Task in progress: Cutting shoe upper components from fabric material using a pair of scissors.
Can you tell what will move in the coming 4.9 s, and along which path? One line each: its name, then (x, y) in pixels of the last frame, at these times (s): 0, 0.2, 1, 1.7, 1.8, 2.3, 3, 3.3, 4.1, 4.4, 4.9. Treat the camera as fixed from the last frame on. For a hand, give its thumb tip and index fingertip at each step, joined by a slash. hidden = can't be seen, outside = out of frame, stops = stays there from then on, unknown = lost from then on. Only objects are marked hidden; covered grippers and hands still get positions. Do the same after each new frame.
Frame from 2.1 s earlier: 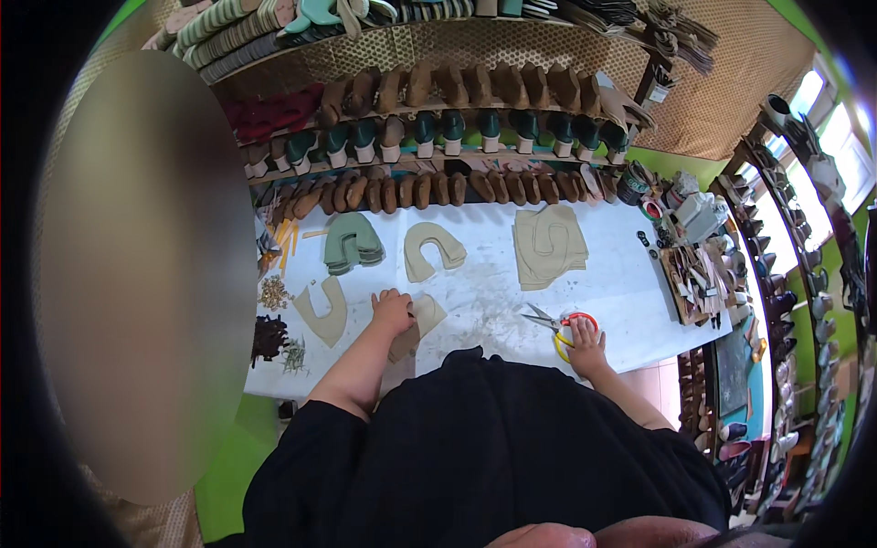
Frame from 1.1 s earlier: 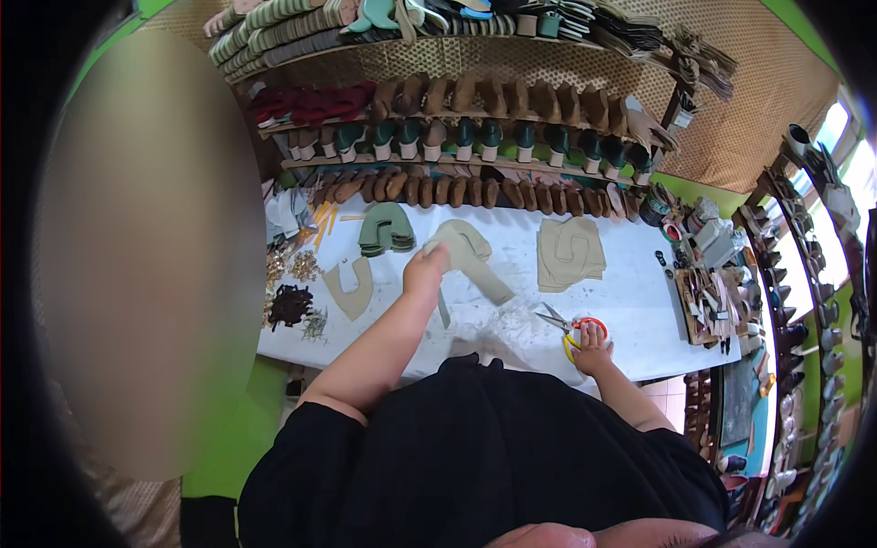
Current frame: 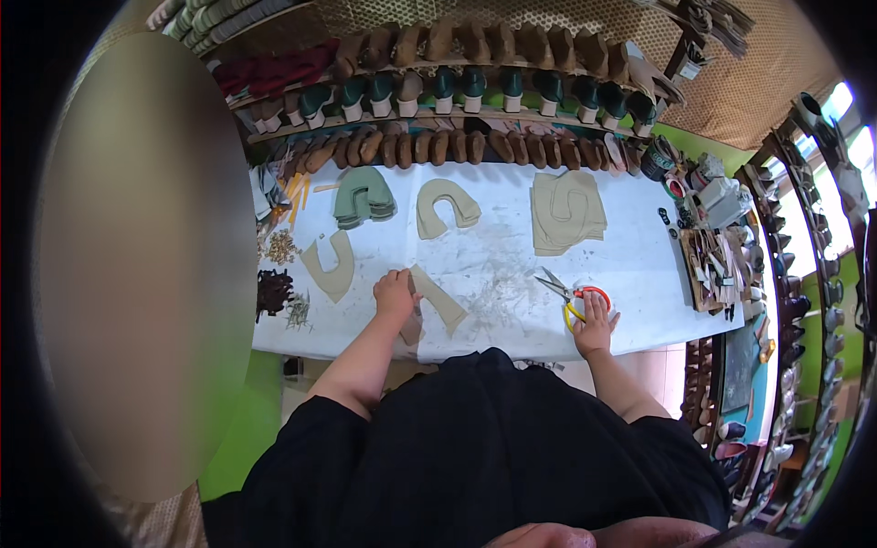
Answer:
scissors with red and yellow handles: (571, 297) (571, 297) (571, 297) (571, 297) (571, 297) (571, 297) (538, 311) (483, 316) (461, 308) (457, 307) (454, 304)
beige U-shaped fabric piece: (432, 295) (432, 295) (396, 278) (396, 278) (397, 277) (415, 298) (431, 309) (433, 314) (431, 318) stops
left hand: (419, 298)/(406, 272) (420, 295)/(407, 272) (376, 282)/(361, 273) (395, 311)/(400, 298) (396, 308)/(401, 298) (436, 328)/(432, 327) (438, 300)/(431, 272) (434, 290)/(432, 274) stops
right hand: (579, 323)/(589, 293) (579, 324)/(588, 294) (581, 325)/(589, 294) (581, 323)/(588, 293) (581, 323)/(589, 293) (580, 322)/(588, 293) (537, 321)/(540, 311) (483, 305)/(482, 322) (454, 301)/(460, 317) (447, 303)/(457, 318) (444, 299)/(458, 318)

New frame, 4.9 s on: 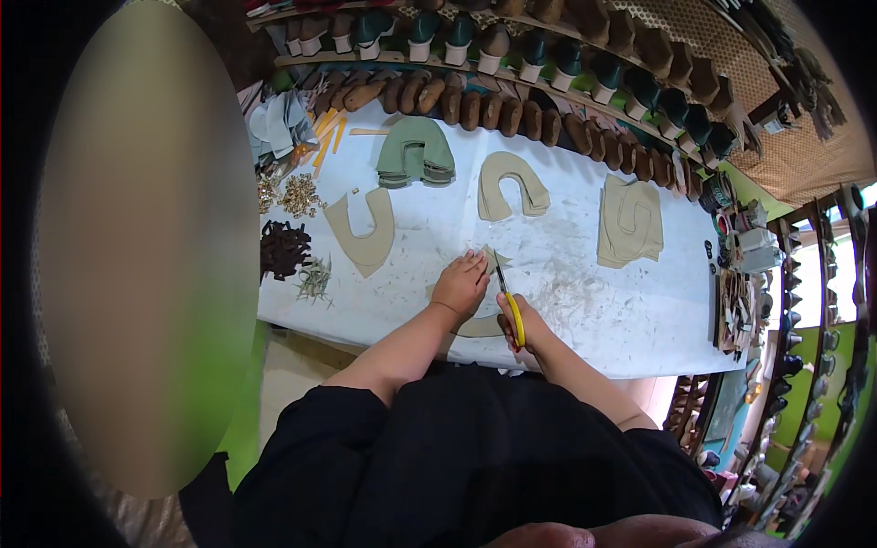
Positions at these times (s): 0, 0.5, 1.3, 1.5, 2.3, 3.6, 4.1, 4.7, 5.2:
scissors with red and yellow handles: (508, 301) (520, 298) (524, 297) (527, 299) (520, 297) (525, 296) (526, 293) (529, 289) (536, 281)
left hand: (486, 277)/(485, 260) (487, 280)/(484, 260) (490, 275)/(489, 262) (490, 274)/(489, 265) (493, 277)/(493, 269) (499, 283)/(499, 276) stops
right hand: (498, 294)/(503, 313) (509, 295)/(520, 309) (513, 300)/(525, 309) (514, 300)/(526, 309) (510, 303)/(529, 299) (513, 301)/(530, 299) (513, 295)/(530, 297) (517, 294)/(532, 297) (526, 286)/(541, 296)

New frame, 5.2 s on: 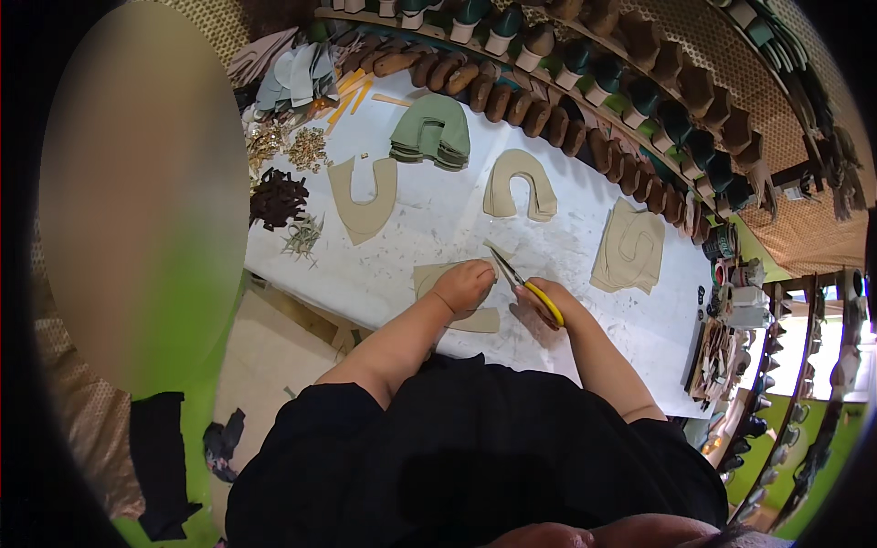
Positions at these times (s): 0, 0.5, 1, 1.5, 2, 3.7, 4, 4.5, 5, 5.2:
scissors with red and yellow handles: (526, 286) (563, 314) (568, 321) stops
beige U-shaped fabric piece: (448, 299) (452, 295) (456, 306) (453, 293) (453, 293) (440, 269) (474, 280) (476, 271) (451, 252) (448, 250)
small beige fabric scrap: (496, 251) (496, 251) (496, 251) (491, 244) (462, 211) hidden hidden hidden hidden hidden
left hand: (488, 285)/(492, 279) (489, 287)/(490, 282) (484, 279)/(484, 276) (483, 249)/(485, 242) (454, 218)/(452, 215) (422, 251)/(410, 216) (455, 259)/(471, 243) (465, 243)/(492, 223) (432, 307)/(430, 266) (455, 315)/(461, 277)
right hand: (515, 289)/(528, 302) (558, 324)/(572, 308) (550, 345)/(571, 314) (542, 352)/(561, 321) stops

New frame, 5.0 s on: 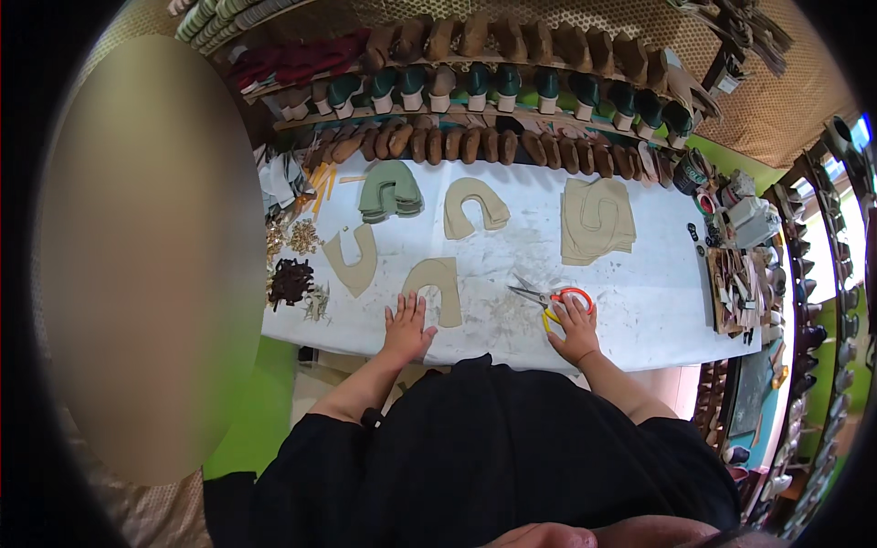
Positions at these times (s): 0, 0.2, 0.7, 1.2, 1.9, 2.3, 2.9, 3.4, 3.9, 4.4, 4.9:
scissors with red and yellow handles: (550, 303) (550, 303) (548, 302) (521, 325) (471, 326) stops
left hand: (434, 332)/(423, 298) (456, 333)/(451, 299) (454, 310)/(455, 296) (458, 313)/(460, 292) (458, 315)/(459, 294) (458, 317)/(460, 295) (458, 317)/(460, 295) (457, 317)/(460, 297) (455, 320)/(462, 300) (458, 328)/(463, 306) (461, 313)/(446, 276)

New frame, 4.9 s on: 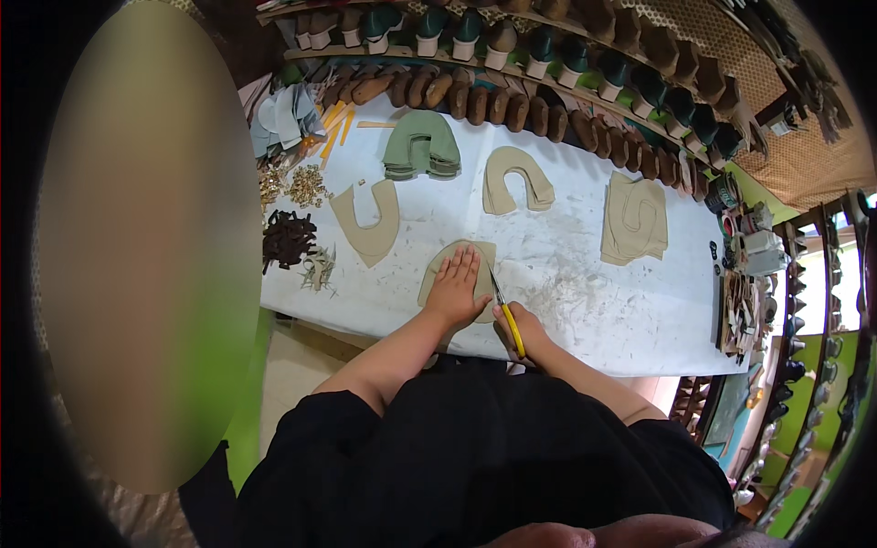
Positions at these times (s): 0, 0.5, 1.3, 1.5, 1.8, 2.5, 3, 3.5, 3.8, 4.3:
scissors with red and yellow handles: (506, 312) (504, 309) (504, 307) (504, 305) (505, 306) (509, 297) (507, 294) (510, 289) (510, 288) (516, 280)
right hand: (494, 307)/(507, 319) (493, 303)/(506, 314) (492, 302)/(506, 312) (492, 302)/(505, 311) (491, 303)/(505, 310) (493, 299)/(511, 304) (492, 302)/(515, 299) (496, 298)/(517, 295) (499, 298)/(517, 291) (504, 287)/(516, 293)

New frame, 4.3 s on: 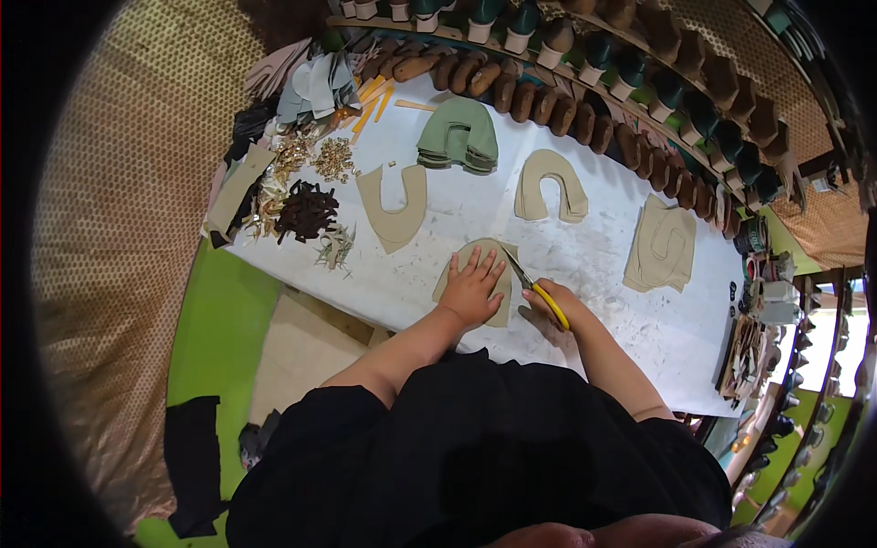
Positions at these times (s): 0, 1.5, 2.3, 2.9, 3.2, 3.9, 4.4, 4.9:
scissors with red and yellow handles: (536, 289) (538, 278) (541, 276) (538, 270) (536, 278) (533, 276) (540, 306) (539, 306)
left hand: (500, 296)/(503, 263) (501, 295)/(505, 264) (501, 296)/(506, 266) (505, 304)/(507, 275) (504, 284)/(503, 279) (503, 273)/(501, 269) (484, 301)/(485, 294) (507, 303)/(497, 262)
right hand: (523, 294)/(533, 301) (524, 281)/(536, 289) (527, 279)/(540, 281) (524, 274)/(538, 282) (518, 272)/(528, 286) (520, 272)/(530, 289) (530, 302)/(537, 320) (529, 305)/(537, 321)

